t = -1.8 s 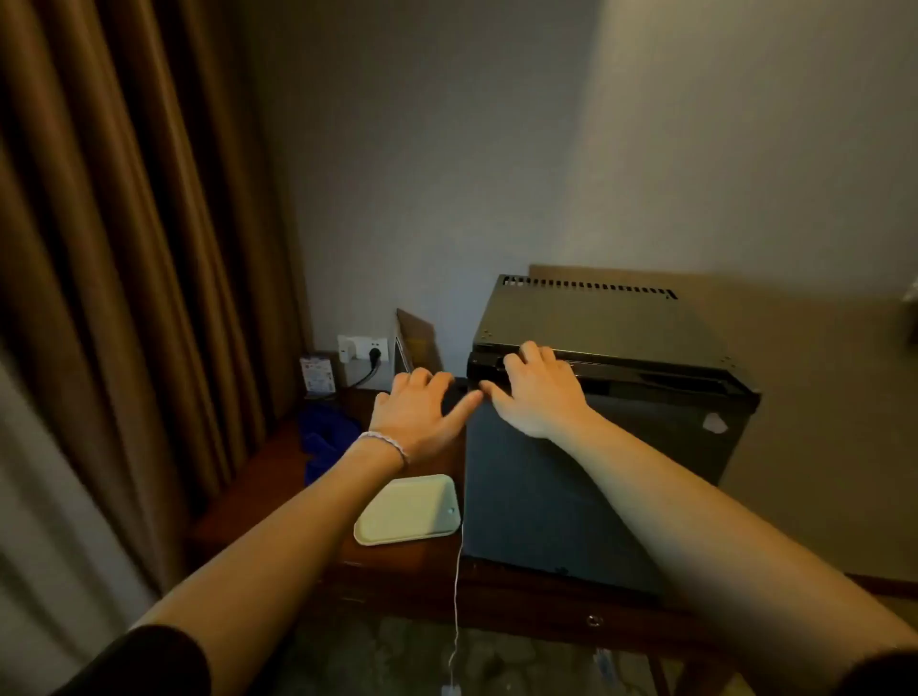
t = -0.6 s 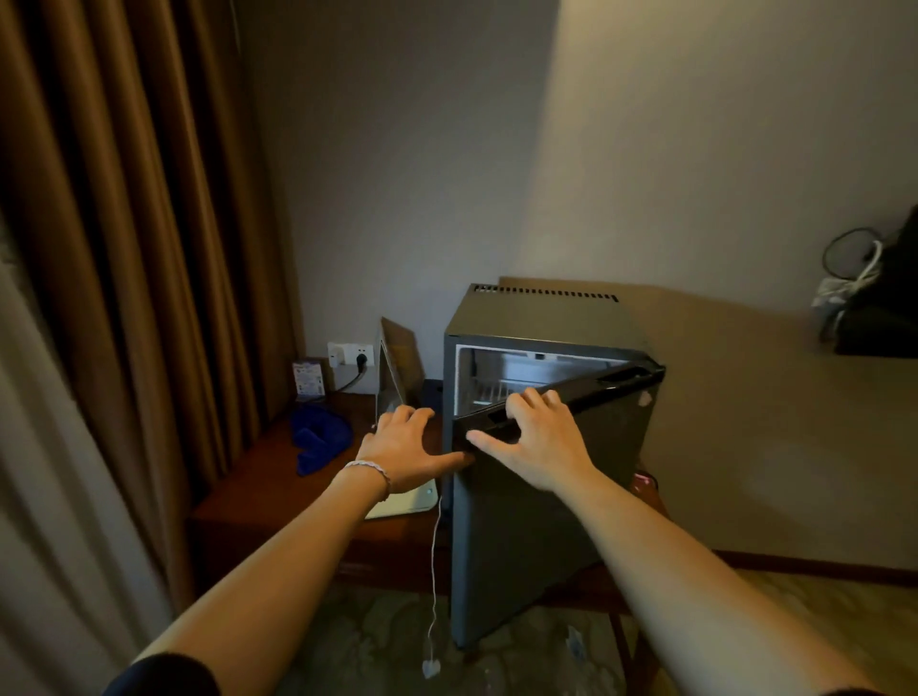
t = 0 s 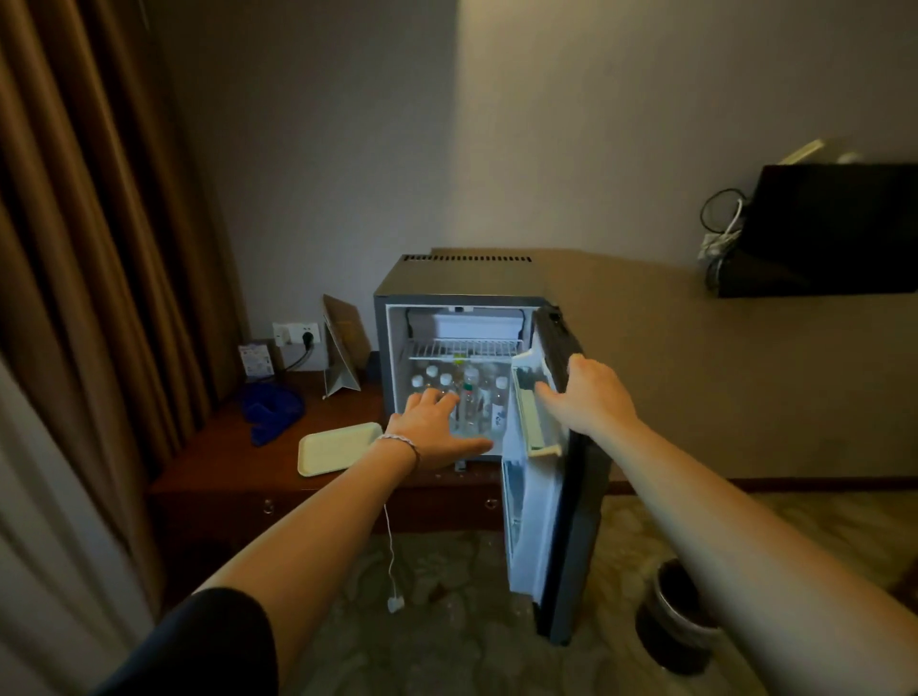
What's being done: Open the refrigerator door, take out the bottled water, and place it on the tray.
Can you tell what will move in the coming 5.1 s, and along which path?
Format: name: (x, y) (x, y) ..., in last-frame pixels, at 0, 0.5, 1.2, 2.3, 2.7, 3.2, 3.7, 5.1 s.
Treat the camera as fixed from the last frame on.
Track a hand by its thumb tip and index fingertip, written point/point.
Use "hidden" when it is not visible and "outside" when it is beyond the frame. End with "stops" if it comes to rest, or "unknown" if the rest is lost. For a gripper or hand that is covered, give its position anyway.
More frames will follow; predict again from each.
mini fridge door: (552, 481) (600, 466) (564, 391) stops
clear white-capped bottle: (417, 390) (417, 390) (417, 390) (417, 390) (417, 390) (427, 402) (418, 400) (304, 410)
clear white-capped bottle: (446, 393) (446, 393) (446, 393) (446, 393) (446, 393) (447, 399) (440, 395) (321, 404)
left hand: (490, 443)/(457, 395) (486, 439)/(455, 402) (448, 412)/(428, 389) (444, 405)/(422, 382) (437, 399)/(425, 371) (429, 389)/(422, 382) (423, 388)/(417, 390) (316, 390)/(313, 394)
right hand: (539, 381)/(566, 381) (634, 389)/(648, 381) (496, 394)/(508, 383) (451, 409)/(456, 387) (441, 390)/(442, 372) (436, 391)/(440, 385) (435, 386)/(435, 384) (325, 396)/(326, 392)

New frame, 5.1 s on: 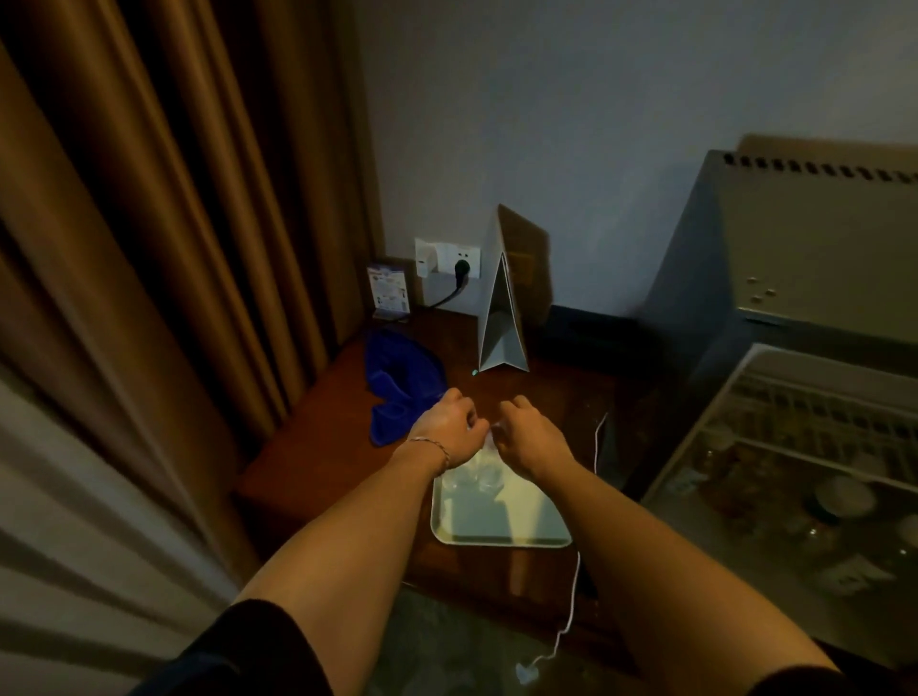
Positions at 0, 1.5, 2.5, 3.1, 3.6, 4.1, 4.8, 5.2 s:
clear white-capped bottle: (459, 462) (454, 438) stops
clear white-capped bottle: (492, 462) (499, 436) stops
bottle with green neck band: (829, 519) (829, 519) (829, 519) (822, 553) (817, 602) (668, 649) (475, 504) (459, 494)
white-labelled water bottle: (871, 564) (871, 564) (871, 564) (878, 582) (874, 621) (757, 651) (541, 495) (504, 491)
left hand: (483, 419)/(476, 424) (707, 545)/(666, 526) (889, 548)/(870, 482) (874, 530)/(853, 495) (890, 568)/(858, 552) (719, 589)/(681, 568) (503, 447)/(489, 445) (480, 442)/(468, 435)
right hand: (496, 432)/(497, 421) (740, 589)/(750, 561) (892, 561)/outside (862, 544)/(891, 517) (888, 578)/(899, 580) (759, 612)/(781, 603) (532, 454)/(540, 446) (496, 446)/(503, 429)

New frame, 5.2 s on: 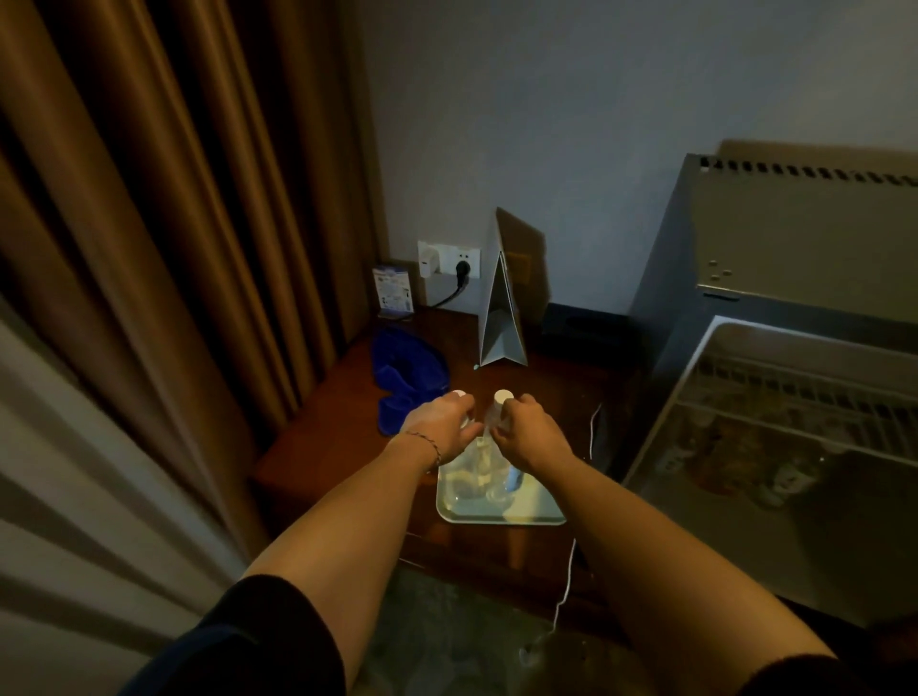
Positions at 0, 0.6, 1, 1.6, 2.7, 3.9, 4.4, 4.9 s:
white-labelled water bottle: (503, 471) (497, 468) (499, 444) stops
white-labelled water bottle: (680, 449) (680, 449) (680, 449) (680, 449) (696, 466) (685, 561) (535, 537) (512, 483)
white-labelled water bottle: (796, 475) (796, 475) (796, 475) (796, 475) (798, 486) (782, 574) (628, 553) (556, 484)
left hand: (481, 422)/(470, 417) (481, 421)/(469, 411) (488, 421)/(465, 404) (774, 545)/(716, 505) (762, 457)/(730, 409) (757, 520)/(709, 472) (578, 486)/(553, 462) (532, 428)/(521, 420)
right hand: (496, 426)/(503, 412) (488, 426)/(499, 405) (507, 438)/(521, 426) (806, 546)/(823, 536) (802, 452)/(801, 439) (796, 526)/(813, 540) (618, 505)/(631, 510) (557, 449)/(558, 433)

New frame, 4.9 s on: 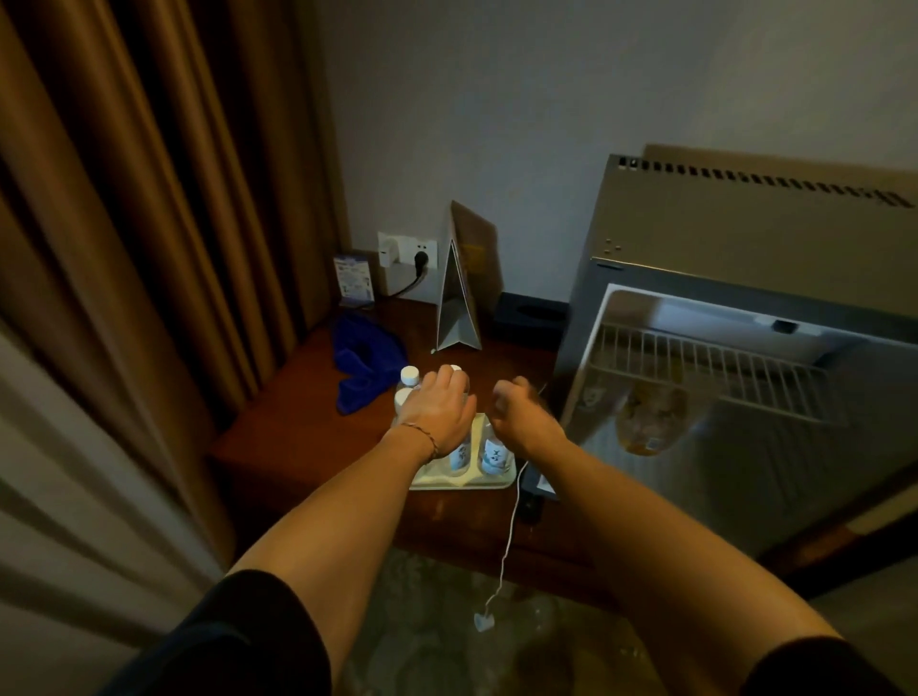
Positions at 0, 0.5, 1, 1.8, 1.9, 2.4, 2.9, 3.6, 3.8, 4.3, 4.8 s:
white-labelled water bottle: (456, 445) (438, 456) (442, 463) (448, 469) (447, 472) (469, 492) (462, 497) (462, 500) (463, 500) (461, 479) (461, 479)
white-labelled water bottle: (495, 445) (479, 454) (482, 452) (487, 448) (488, 447) (496, 443) stops
left hand: (471, 392)/(463, 387) (460, 416)/(452, 409) (465, 421)/(458, 408) (465, 416)/(457, 402) (464, 421)/(457, 407) (483, 449)/(475, 436) (487, 457)/(474, 436) (484, 477)/(472, 432) (482, 481)/(469, 432) (575, 481)/(546, 451) (634, 438)/(611, 405)
right hand: (494, 412)/(496, 398) (476, 421)/(476, 423) (477, 414)/(475, 414) (480, 420)/(485, 402) (481, 421)/(487, 399) (500, 448)/(509, 410) (507, 472)/(508, 441) (545, 479)/(548, 467) (542, 480)/(546, 470) (628, 483)/(641, 452) (661, 435)/(679, 407)

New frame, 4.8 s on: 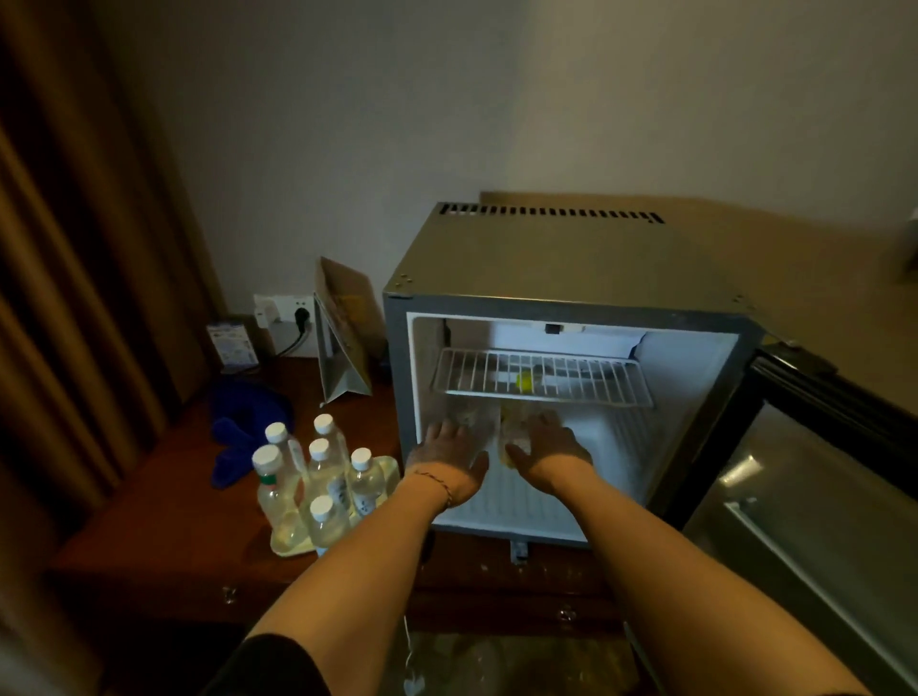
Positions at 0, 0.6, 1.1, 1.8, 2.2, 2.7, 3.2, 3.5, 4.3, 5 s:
clear white-capped bottle: hidden hidden (485, 423) (492, 438) (486, 477) (416, 529) (258, 581) (195, 578) (151, 542) (164, 527)
yellow-capped drink bottle: (521, 423) (522, 432) (522, 434) (525, 443) (519, 474) (466, 522) (346, 584) (282, 562) (228, 525) (233, 516)
left hand: (482, 452)/(465, 425) (495, 418)/(478, 385) (493, 404)/(486, 395) (499, 405)/(492, 396) (494, 445)/(471, 420) (428, 480)/(407, 472) (265, 513)/(255, 503) (199, 516)/(183, 518) (152, 503)/(140, 505) (163, 495)/(155, 495)
right hand: (507, 444)/(525, 415) (513, 414)/(524, 413) (501, 395)/(505, 398) (518, 402)/(516, 410) (515, 439)/(521, 434) (451, 480)/(463, 475) (306, 535)/(312, 527) (246, 516)/(248, 520) (197, 485)/(196, 483) (200, 475)/(204, 472)

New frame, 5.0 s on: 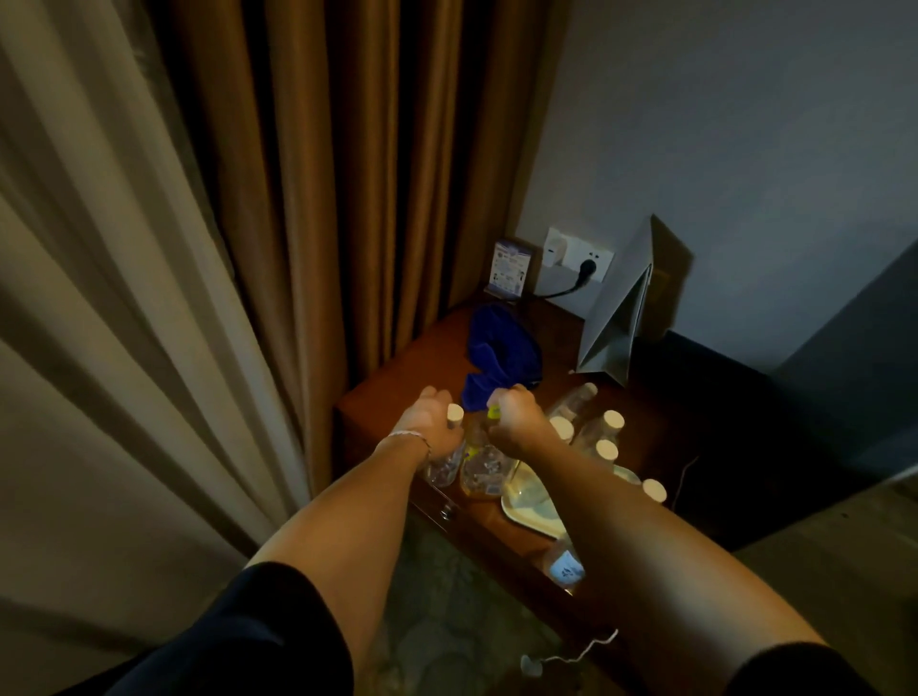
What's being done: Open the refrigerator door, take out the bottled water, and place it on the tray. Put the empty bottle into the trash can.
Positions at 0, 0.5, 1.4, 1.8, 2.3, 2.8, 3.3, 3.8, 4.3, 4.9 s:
clear white-capped bottle: (571, 406) (571, 406) (571, 406) (556, 411) (553, 412) (560, 405) (563, 391) (618, 340) outside hidden
clear white-capped bottle: (446, 449) (462, 392) (547, 369) (543, 366) (549, 370) (535, 375) (536, 374) (546, 346) (665, 581) outside
left hand: (456, 420)/(447, 413) (478, 373)/(471, 358) (556, 356)/(549, 346) (554, 355)/(545, 346) (558, 360)/(551, 352) (542, 362)/(534, 354) (543, 361)/(534, 352) (564, 321)/(555, 309) (727, 540)/(700, 499) outside
right hand: (492, 419)/(494, 416) (550, 355)/(564, 358) (567, 374)/(582, 370) (566, 392)/(572, 392) (568, 390)/(571, 389) (555, 391)/(568, 384) (546, 377)/(555, 361) (604, 300)/(606, 288) (804, 546)/(810, 526) outside

